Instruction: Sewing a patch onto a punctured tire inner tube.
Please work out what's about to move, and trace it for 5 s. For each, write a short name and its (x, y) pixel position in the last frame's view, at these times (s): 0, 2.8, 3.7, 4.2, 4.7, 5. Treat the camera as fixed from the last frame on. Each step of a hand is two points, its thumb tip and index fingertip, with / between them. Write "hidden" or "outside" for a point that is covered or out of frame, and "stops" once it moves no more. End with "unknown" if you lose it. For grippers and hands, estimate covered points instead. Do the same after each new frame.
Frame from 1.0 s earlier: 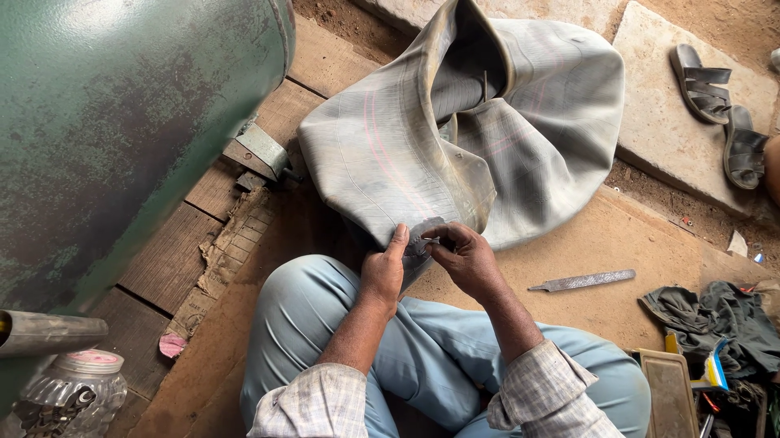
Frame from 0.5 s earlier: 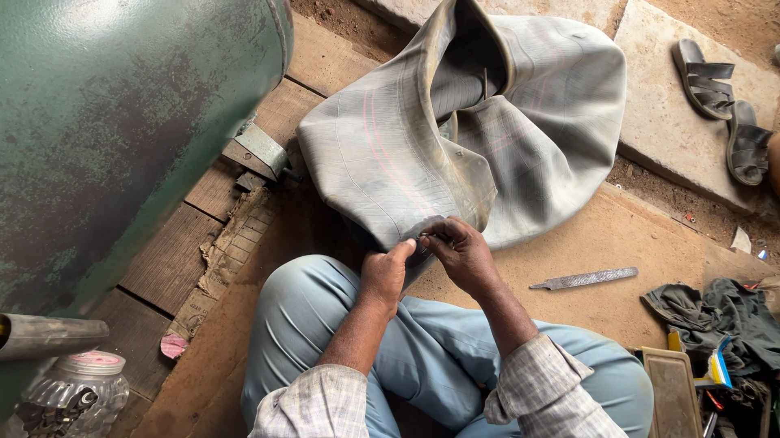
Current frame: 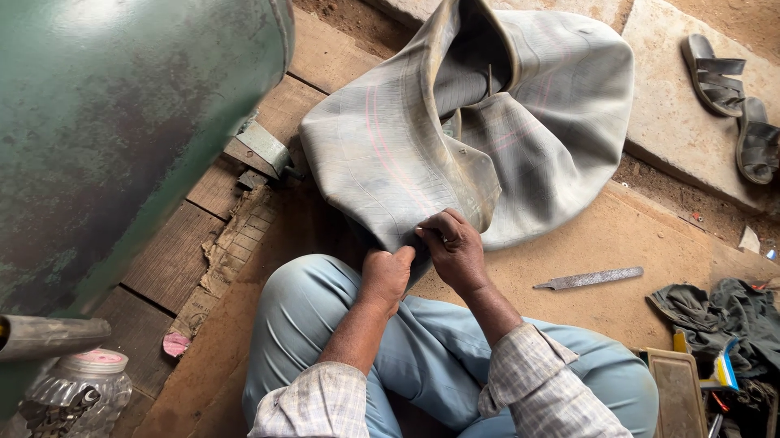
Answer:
gray rubber inner tube: (462, 135) (447, 127) (451, 133) stops
sewing needle with pink thread: (420, 230) hidden (415, 234) (417, 248) (409, 257) (406, 259)
left hand: (412, 254)/(415, 263) (379, 224)/(391, 223) (382, 230)/(395, 232) (382, 231)/(396, 236) (396, 246)/(395, 236) (395, 247)/(393, 238)
right hand: (419, 232)/(424, 230) (583, 386)/(575, 376) (421, 240)/(417, 237) (421, 251)/(417, 247) (414, 265)/(409, 263) (411, 267)/(407, 264)

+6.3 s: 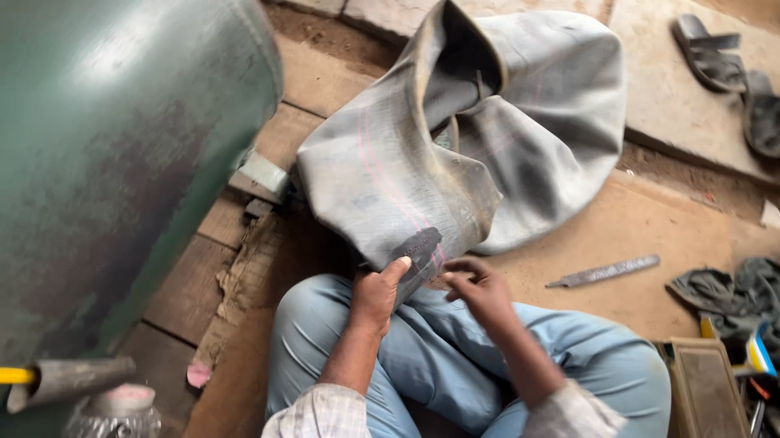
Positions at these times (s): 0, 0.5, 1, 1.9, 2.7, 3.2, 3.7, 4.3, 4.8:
sewing needle with pink thread: (439, 271) hidden hidden (419, 269) (409, 251) (417, 235) (501, 115) (428, 261) (417, 267)
left hand: (403, 260)/(402, 248) (393, 248)/(397, 242) (393, 250)/(399, 246) (401, 257)/(399, 248) (389, 241)/(401, 246) (408, 257)/(407, 251) (405, 259)/(405, 250) (398, 248)/(403, 247) (392, 244)/(406, 250)

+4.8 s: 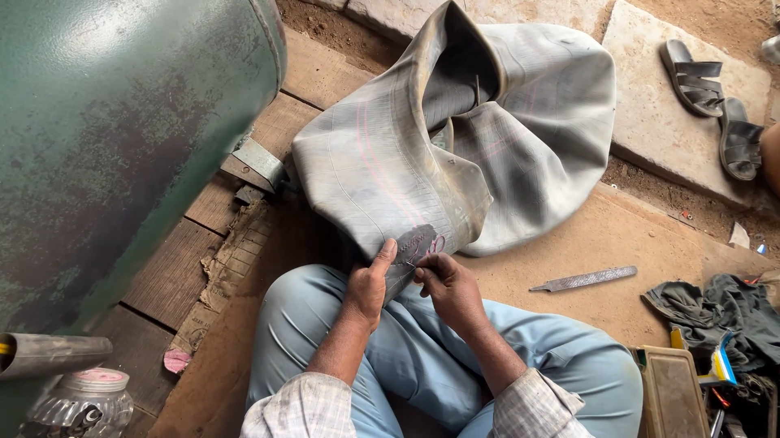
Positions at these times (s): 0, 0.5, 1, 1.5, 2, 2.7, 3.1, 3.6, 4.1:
sewing needle with pink thread: (412, 266) (411, 269) (408, 263) (409, 267) (441, 259) (502, 46) (472, 35) (436, 184) (418, 261)
left hand: (390, 242)/(402, 249) (387, 242)/(401, 248) (391, 242)/(398, 249) (397, 250)/(397, 245) (399, 250)/(398, 247) (403, 258)/(399, 248) (403, 260)/(401, 252) (396, 243)/(398, 239) (386, 242)/(399, 246)
right hand: (418, 271)/(418, 269) (419, 281)/(417, 277) (411, 269)/(415, 263) (413, 273)/(414, 269) (445, 269)/(443, 264) outside outside (475, 157)/(464, 156) (427, 267)/(428, 264)

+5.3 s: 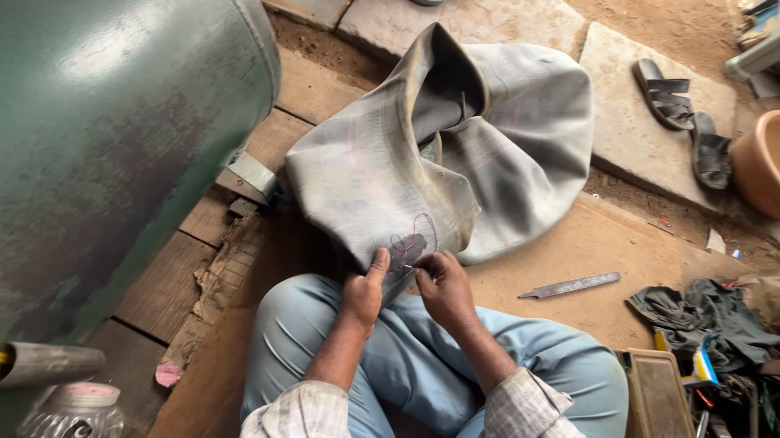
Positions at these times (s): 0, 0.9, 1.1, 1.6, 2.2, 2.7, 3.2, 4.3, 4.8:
sewing needle with pink thread: (411, 268) (400, 255) (397, 257) (394, 257) (396, 258) (402, 261) (405, 266) (434, 259) (523, 255)
left hand: (382, 250)/(393, 255) (401, 281)/(397, 263) (402, 283)/(397, 266) (402, 284)/(399, 273) (400, 282)/(395, 275) (401, 281)/(397, 274) (401, 281)/(396, 273) (392, 264)/(387, 257) (392, 263)/(388, 256)
right hand: (415, 270)/(417, 267) (405, 254)/(406, 247) (400, 251)/(402, 247) (397, 250)/(401, 249) (397, 251)/(401, 250) (404, 258)/(405, 257) (406, 267)/(409, 259) (443, 259)/(438, 260) (574, 223)/(566, 243)

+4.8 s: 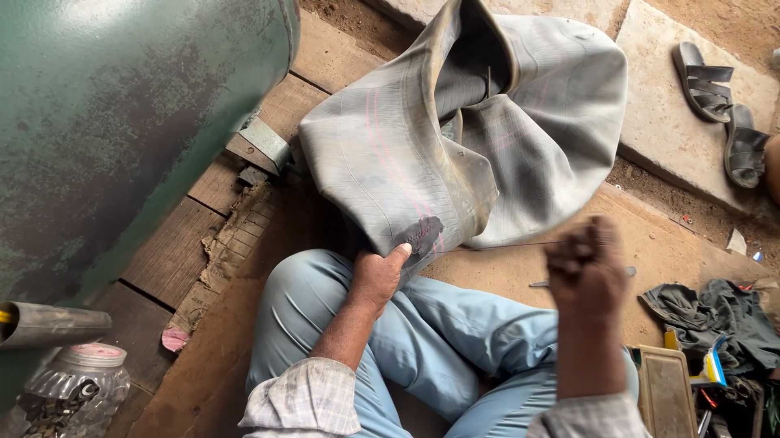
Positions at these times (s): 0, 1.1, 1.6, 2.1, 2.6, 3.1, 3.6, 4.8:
sewing needle with pink thread: (548, 247) (433, 250) (422, 261) (428, 254) (432, 251) (421, 245) (420, 242) (427, 281)
left hand: (408, 246)/(403, 237) (406, 237)/(407, 234) (406, 234)/(410, 238) (405, 236)/(410, 237) (406, 235)/(410, 238) (407, 236)/(411, 236) (413, 251)/(413, 249) (384, 229)/(399, 229)
right hand: (608, 218)/(597, 238) (439, 255)/(438, 249) (425, 270)/(427, 268) (426, 260)/(426, 258) (434, 251)/(432, 237) (424, 252)/(428, 249) (424, 243)/(428, 239) (440, 283)/(435, 285)

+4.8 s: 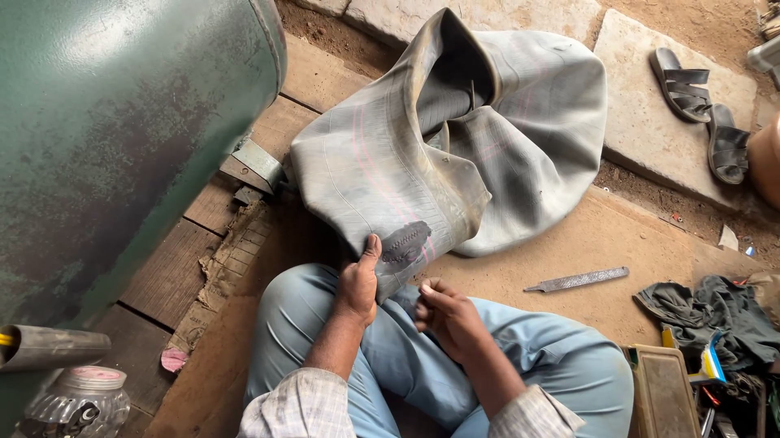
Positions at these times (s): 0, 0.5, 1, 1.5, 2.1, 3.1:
sewing needle with pink thread: (418, 286) (429, 243) (437, 275) (432, 276) (545, 309) hidden
right hand: (431, 288)/(426, 289) (444, 245)/(439, 241) (443, 276)/(439, 277) (438, 278)/(436, 280) (554, 309)/(548, 307) (482, 256)/(477, 249)

